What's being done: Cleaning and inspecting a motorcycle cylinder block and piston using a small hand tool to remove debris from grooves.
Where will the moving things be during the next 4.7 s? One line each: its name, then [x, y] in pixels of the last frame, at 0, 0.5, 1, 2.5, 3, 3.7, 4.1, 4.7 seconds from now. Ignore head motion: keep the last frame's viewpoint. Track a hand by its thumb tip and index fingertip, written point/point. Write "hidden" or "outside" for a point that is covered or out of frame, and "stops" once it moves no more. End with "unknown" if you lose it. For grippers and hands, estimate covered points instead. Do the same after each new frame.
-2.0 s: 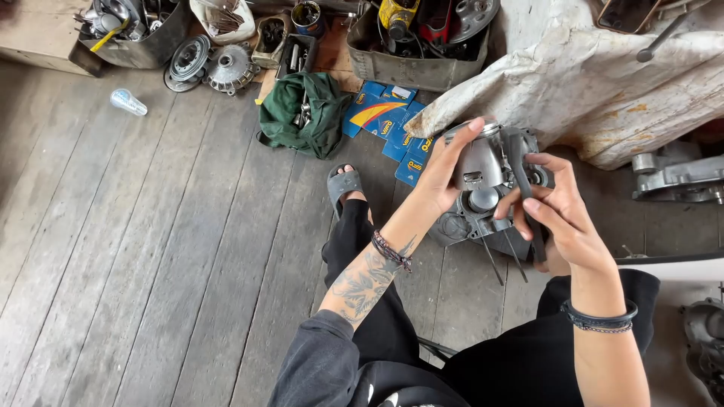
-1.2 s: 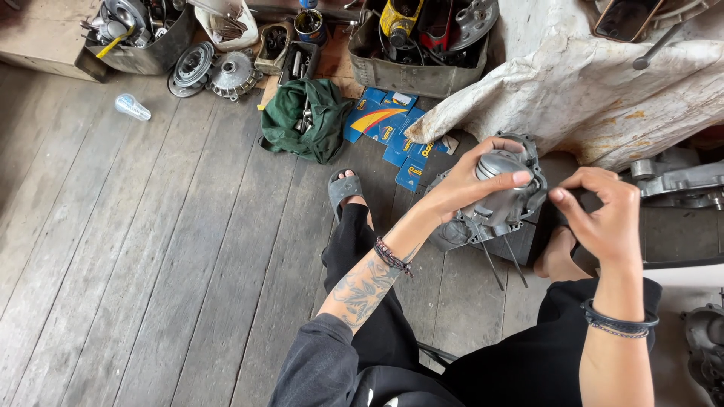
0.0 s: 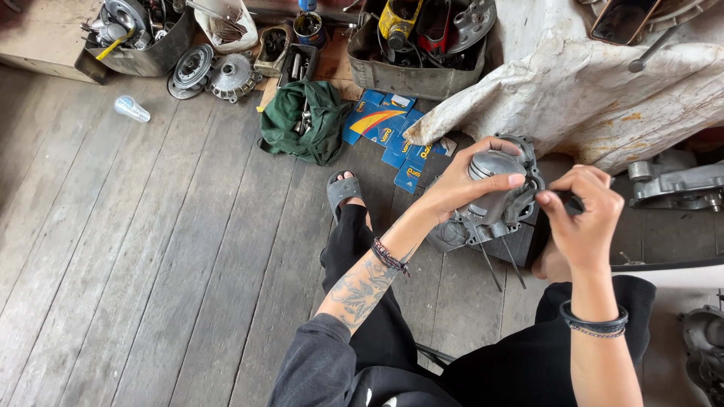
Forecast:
long curved black scraping strip: [569, 203] [569, 201] [569, 197] [568, 205] [579, 202] [578, 197] [575, 192] [546, 206]
left hand: [517, 185]/[518, 158] [517, 179]/[517, 154] [520, 186]/[523, 157] [515, 193]/[524, 165] [519, 197]/[527, 166] [505, 154]/[525, 152] [507, 156]/[518, 148] [515, 163]/[515, 146]
right hand: [527, 193]/[548, 194] [539, 185]/[551, 193] [535, 190]/[554, 193] [531, 205]/[551, 201] [537, 199]/[561, 200] [543, 191]/[560, 193] [539, 188]/[560, 188] [510, 206]/[534, 203]

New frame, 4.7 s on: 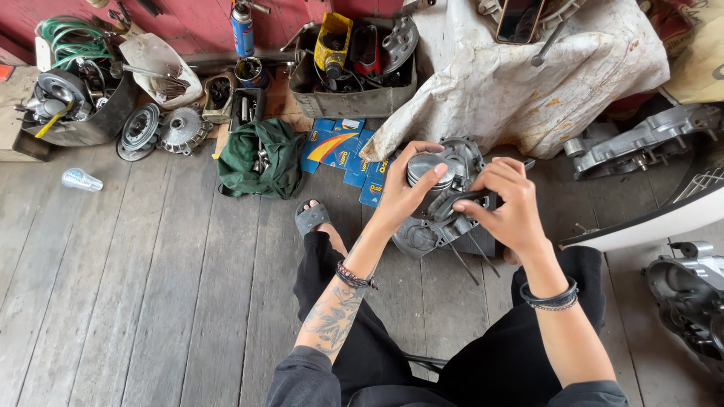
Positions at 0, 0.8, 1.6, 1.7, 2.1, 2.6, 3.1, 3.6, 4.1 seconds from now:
long curved black scraping strip: [481, 199] [483, 195] [496, 186] [507, 177] [510, 178] [496, 191] [501, 187] [499, 191] [496, 194]
left hand: [444, 166]/[442, 152] [449, 176]/[443, 148] [433, 172]/[434, 139] [437, 173]/[435, 139] [445, 184]/[442, 147] [443, 189]/[445, 154] [431, 185]/[449, 157] [440, 184]/[451, 156] [433, 173]/[452, 161]
right hand: [450, 205]/[471, 198] [453, 201]/[477, 197] [462, 193]/[485, 185] [474, 179]/[502, 177] [477, 182]/[503, 178] [464, 199]/[487, 192] [469, 196]/[491, 188] [467, 200]/[489, 193] [465, 202]/[484, 195]

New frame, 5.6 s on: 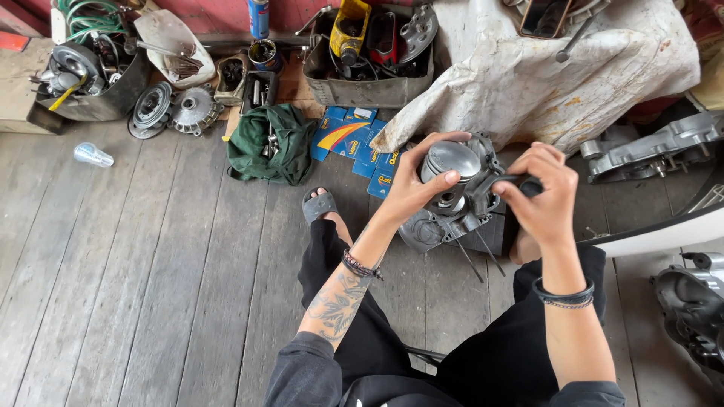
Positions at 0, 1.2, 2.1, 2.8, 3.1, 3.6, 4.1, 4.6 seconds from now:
silver metal piston: [450, 170] [441, 181] [450, 175] [444, 173] [444, 176] stops
long curved black scraping strip: [520, 183] [508, 189] [528, 171] [520, 178] [508, 191] [516, 180] [515, 179] [505, 191]
left hand: [461, 178]/[468, 137] [455, 182]/[463, 159] [448, 165]/[462, 139] [459, 185]/[457, 139] [461, 191]/[460, 147] [455, 187]/[458, 143] stops
right hand: [486, 186]/[505, 181] [475, 197]/[497, 192] [496, 172]/[525, 172] [485, 182]/[510, 178] [474, 199]/[500, 191] [481, 185]/[507, 181] [486, 180]/[507, 181] [475, 195]/[496, 193]

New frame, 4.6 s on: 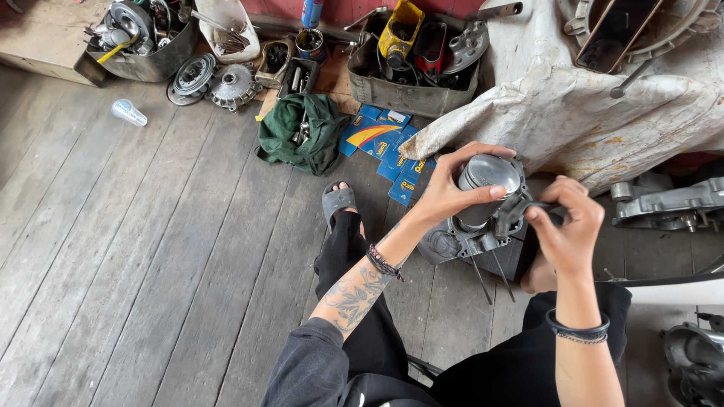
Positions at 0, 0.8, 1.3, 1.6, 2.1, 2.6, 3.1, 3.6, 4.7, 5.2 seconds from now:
silver metal piston: [488, 187] [486, 183] [477, 174] [476, 174] [473, 174] [473, 177] [471, 179] [465, 172] stops
long curved black scraping strip: [549, 210] [548, 207] [524, 216] [523, 216] [510, 214] [521, 213] [510, 217] [502, 223] [503, 221] [513, 214]
left hand: [501, 196]/[509, 158] [500, 192]/[509, 157] [495, 173]/[496, 139] [494, 172]/[495, 139] [496, 176]/[492, 144] [496, 175]/[493, 148] [493, 176]/[493, 150] [484, 166]/[482, 143] [479, 158]/[480, 139] [479, 156]/[478, 139]
right hand: [518, 210]/[537, 211] [525, 202]/[539, 205] [504, 205]/[526, 235] [506, 202]/[525, 235] [498, 205]/[510, 240] [512, 200]/[523, 237] [497, 212]/[514, 245] [487, 219]/[503, 243] [486, 220]/[501, 236] [498, 209]/[507, 223]

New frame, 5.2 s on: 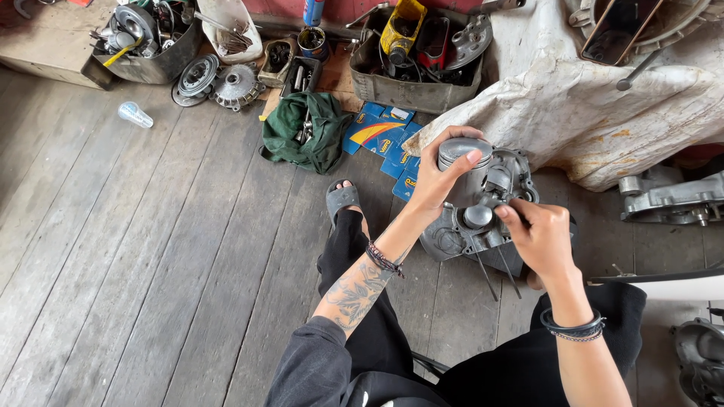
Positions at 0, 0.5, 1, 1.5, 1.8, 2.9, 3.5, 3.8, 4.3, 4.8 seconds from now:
long curved black scraping strip: [515, 213] [508, 213] [501, 221] [511, 213] [506, 216] [502, 221] [516, 215] [515, 212] [514, 223] [516, 219]
right hand: [499, 207]/[508, 221] [495, 211]/[506, 224] [486, 219]/[500, 236] [498, 210]/[507, 222] [492, 216]/[502, 221] [487, 217]/[498, 227] [500, 213]/[514, 211] [499, 208]/[513, 194] [497, 212]/[507, 211] [502, 205]/[512, 207]

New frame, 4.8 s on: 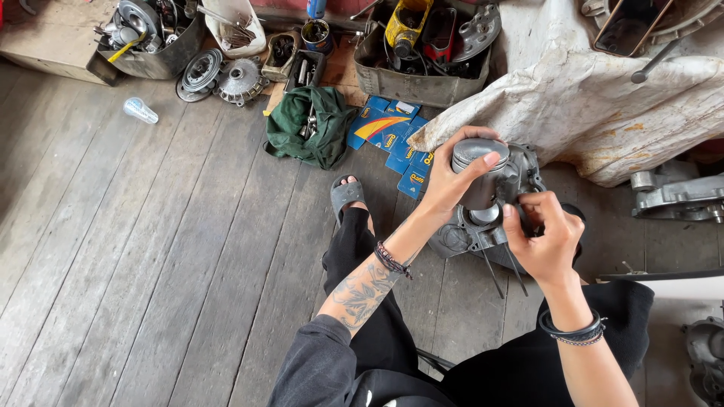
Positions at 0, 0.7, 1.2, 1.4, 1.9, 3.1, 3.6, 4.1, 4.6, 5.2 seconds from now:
long curved black scraping strip: [524, 218] [529, 216] [509, 221] [514, 215] [496, 227] [496, 237] [492, 238] stops
left hand: [497, 159]/[496, 140] [502, 161]/[503, 143] [467, 135]/[496, 134] [469, 141]/[488, 130] [472, 150]/[487, 131] [477, 153]/[485, 137] [482, 147]/[481, 135] [482, 150]/[483, 137] stops
right hand: [509, 203]/[519, 206] [516, 198]/[524, 200] [495, 209]/[506, 211] [502, 202]/[513, 204] [479, 213]/[490, 212] [487, 207]/[495, 212] [478, 210]/[487, 215] [480, 211]/[489, 215] [484, 210]/[492, 213] [479, 209]/[488, 214]

